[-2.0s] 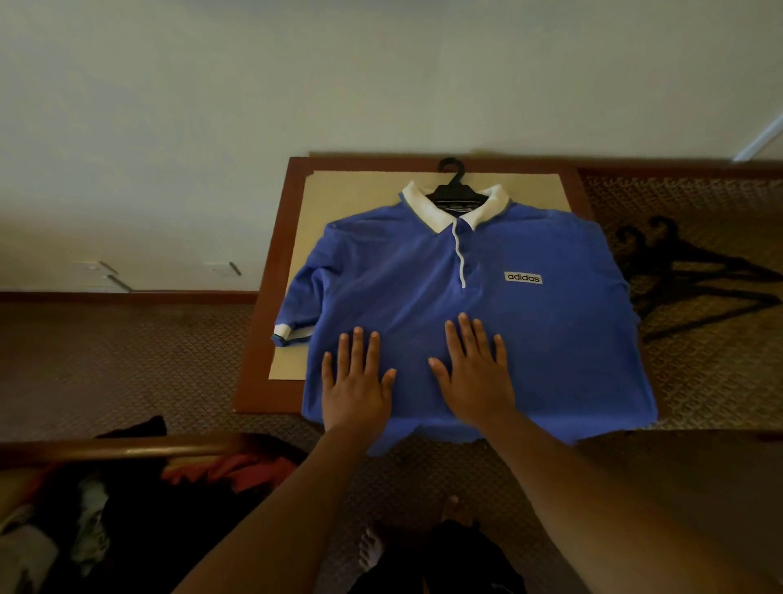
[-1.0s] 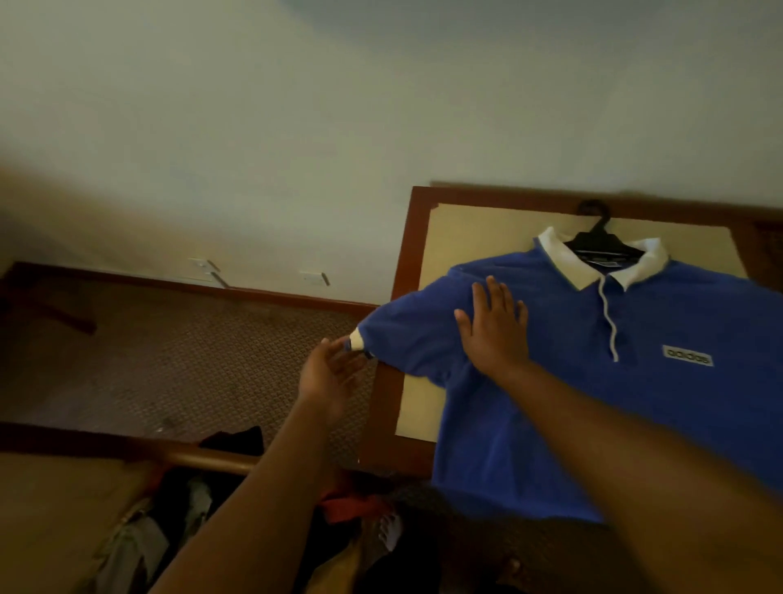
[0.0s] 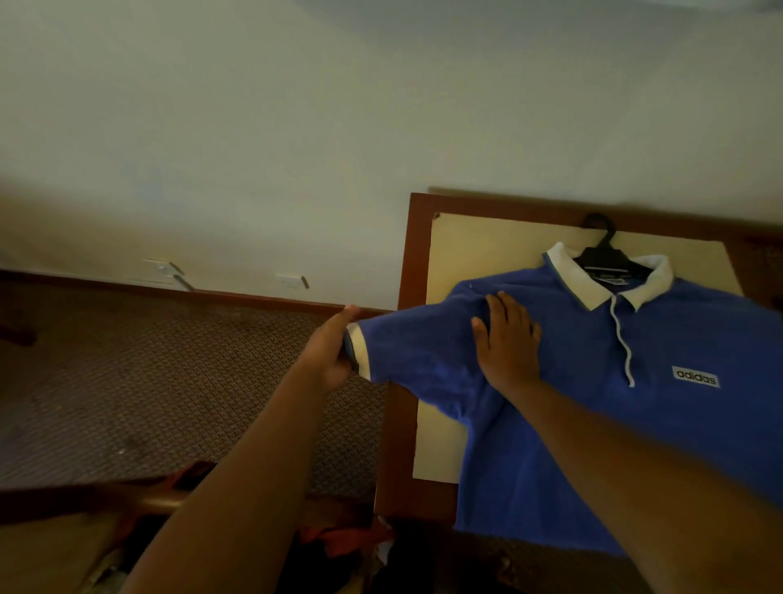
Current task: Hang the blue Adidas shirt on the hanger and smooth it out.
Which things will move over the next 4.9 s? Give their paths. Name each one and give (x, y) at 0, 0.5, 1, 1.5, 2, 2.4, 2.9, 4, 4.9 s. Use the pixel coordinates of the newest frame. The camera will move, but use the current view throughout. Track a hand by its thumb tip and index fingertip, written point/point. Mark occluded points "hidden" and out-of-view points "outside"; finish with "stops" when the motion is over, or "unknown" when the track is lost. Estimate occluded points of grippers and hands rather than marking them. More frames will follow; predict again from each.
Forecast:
blue Adidas polo shirt: (626, 407) (626, 408) (626, 408) (628, 410) (619, 409) (619, 409) (619, 409) (616, 403) outside
black plastic hanger: (607, 260) (607, 260) (607, 260) (607, 260) (607, 260) (604, 257) (595, 248) (613, 243) outside
left hand: (355, 314)/(368, 320) (341, 309)/(333, 289) (336, 310)/(334, 278) (348, 326)/(345, 311) (469, 321)/(456, 289) (619, 306)/(577, 273) (613, 311)/(581, 273) (571, 254)/(553, 245) outside
right hand: (475, 319)/(492, 298) (480, 310)/(496, 281) (489, 326)/(507, 292) (495, 338)/(516, 304) (514, 320)/(523, 294) (618, 272)/(612, 234) (610, 256)/(590, 228) (667, 269)/(664, 263) outside

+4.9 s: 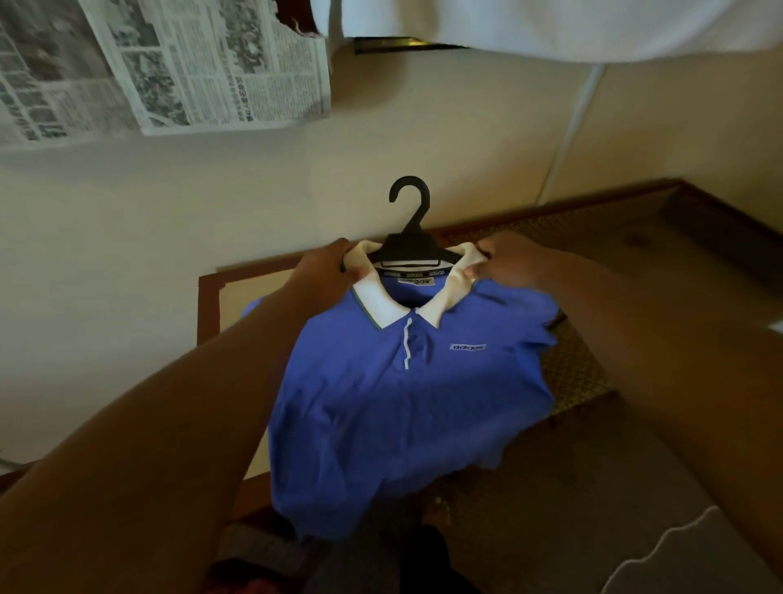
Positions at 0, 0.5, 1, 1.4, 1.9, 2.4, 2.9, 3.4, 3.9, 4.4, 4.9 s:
blue Adidas polo shirt: (410, 386) (506, 438) (673, 458) outside outside outside outside outside outside outside outside
black plastic hanger: (411, 247) (557, 316) (775, 374) outside outside outside outside outside outside outside outside
left hand: (362, 266)/(354, 257) (495, 320)/(489, 308) (715, 358)/(703, 337) outside outside outside outside outside outside outside outside
right hand: (463, 270)/(479, 271) (617, 358)/(625, 346) outside outside outside outside outside outside outside outside outside

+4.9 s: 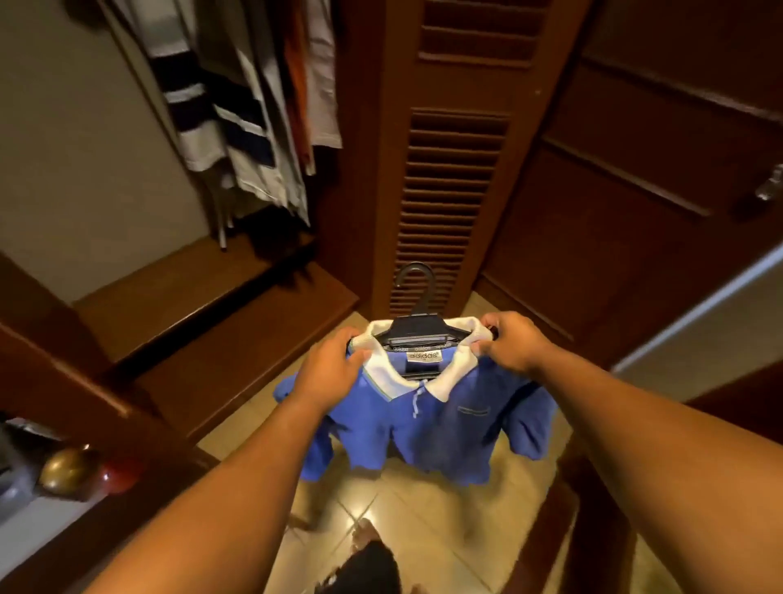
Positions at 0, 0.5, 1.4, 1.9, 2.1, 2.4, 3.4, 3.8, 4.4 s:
blue Adidas polo shirt: (416, 419) (334, 260) outside outside outside outside outside outside (244, 45)
black plastic hanger: (418, 327) (304, 133) outside outside outside outside outside hidden hidden
left hand: (366, 352)/(364, 343) (253, 167)/(243, 162) outside outside outside outside outside outside (231, 309)/(223, 318)
right hand: (474, 348)/(474, 343) (363, 154)/(366, 140) outside outside outside outside outside outside (245, 260)/(259, 262)

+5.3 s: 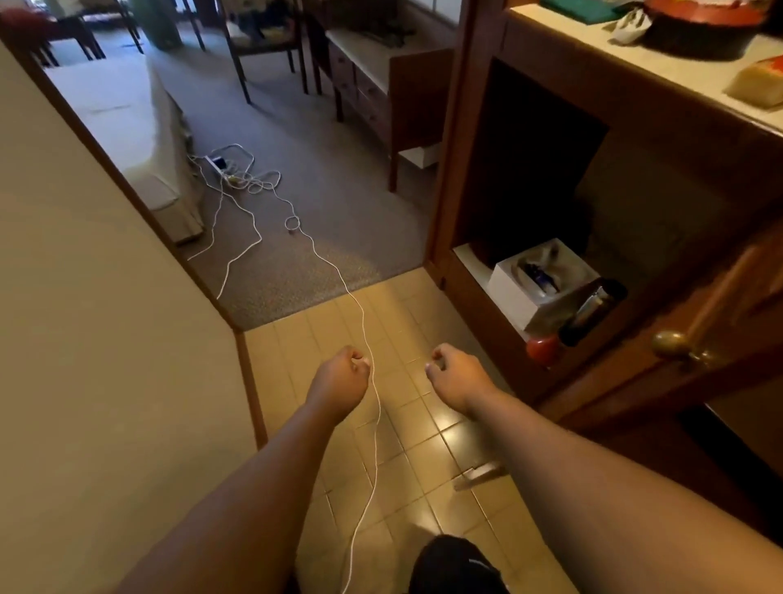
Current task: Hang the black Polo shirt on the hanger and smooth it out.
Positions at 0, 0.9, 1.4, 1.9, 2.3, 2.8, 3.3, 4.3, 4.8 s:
black plastic hanger: hidden (391, 26) (391, 26) (391, 26) (391, 26) (391, 26) (395, 29) outside outside
left hand: (364, 358)/(363, 357) (335, 118)/(330, 123) (326, 49)/(322, 56) (337, 0)/(335, 6) outside (381, 7)/(382, 11) (387, 23)/(391, 24) outside outside
right hand: (427, 362)/(431, 356) (363, 120)/(371, 123) (351, 51)/(358, 55) (355, 7)/(361, 13) outside/(371, 4) (396, 21)/(400, 26) (400, 35)/(404, 38) outside outside

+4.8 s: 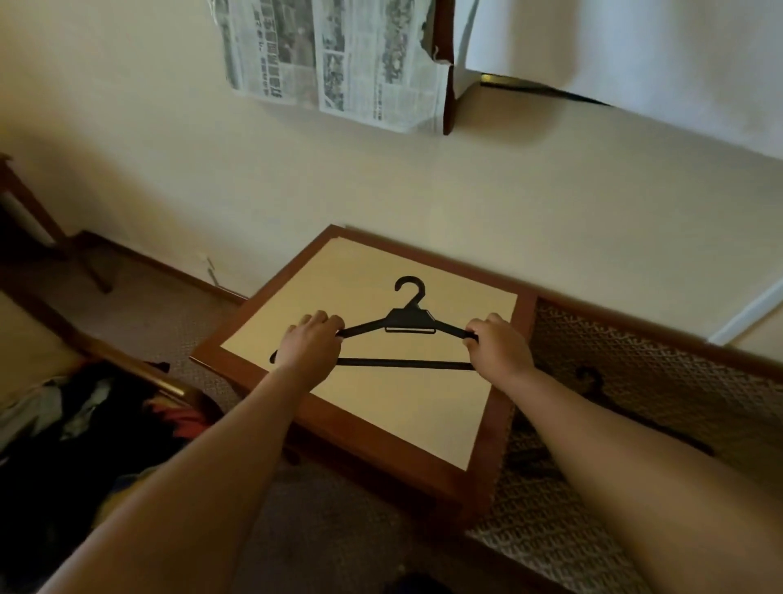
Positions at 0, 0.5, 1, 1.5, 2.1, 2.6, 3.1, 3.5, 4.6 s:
black plastic hanger: (410, 331) (379, 295) (399, 284) (408, 273) (411, 269) stops
black polo shirt with grey collar: (73, 472) (73, 472) (73, 472) (73, 472) (73, 472) (73, 472) (73, 472) (73, 472) (88, 480)
left hand: (342, 330)/(343, 321) (324, 284)/(328, 283) (355, 266)/(359, 265) (367, 258)/(372, 259) (369, 255)/(376, 251) (333, 265)/(334, 254) (164, 327)/(163, 321) outside outside
right hand: (465, 335)/(466, 333) (423, 307)/(424, 307) (434, 300)/(437, 300) (442, 285)/(447, 282) (442, 281)/(446, 279) (387, 270)/(398, 262) (209, 305)/(218, 295) (22, 390)/(40, 379) (50, 396)/(54, 388)

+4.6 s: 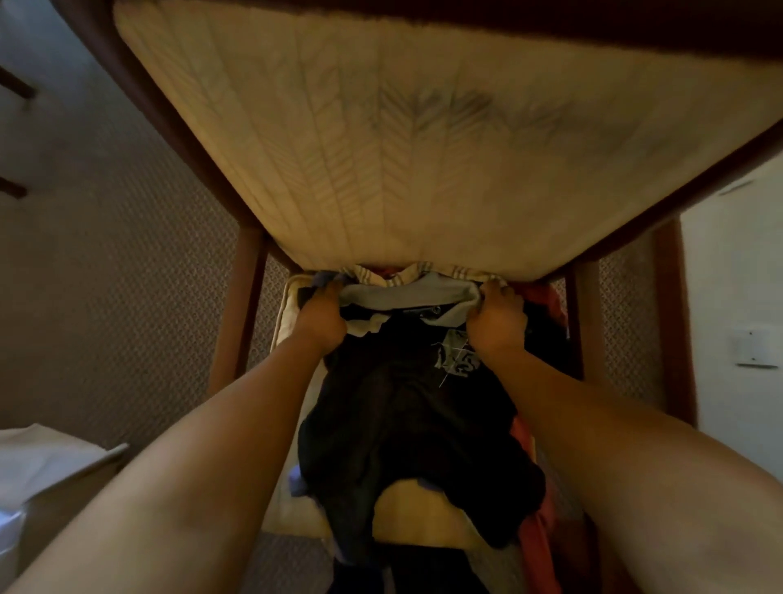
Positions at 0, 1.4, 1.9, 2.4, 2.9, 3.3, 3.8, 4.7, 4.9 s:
black polo shirt with grey collar: (410, 404) hidden outside outside outside outside outside outside outside

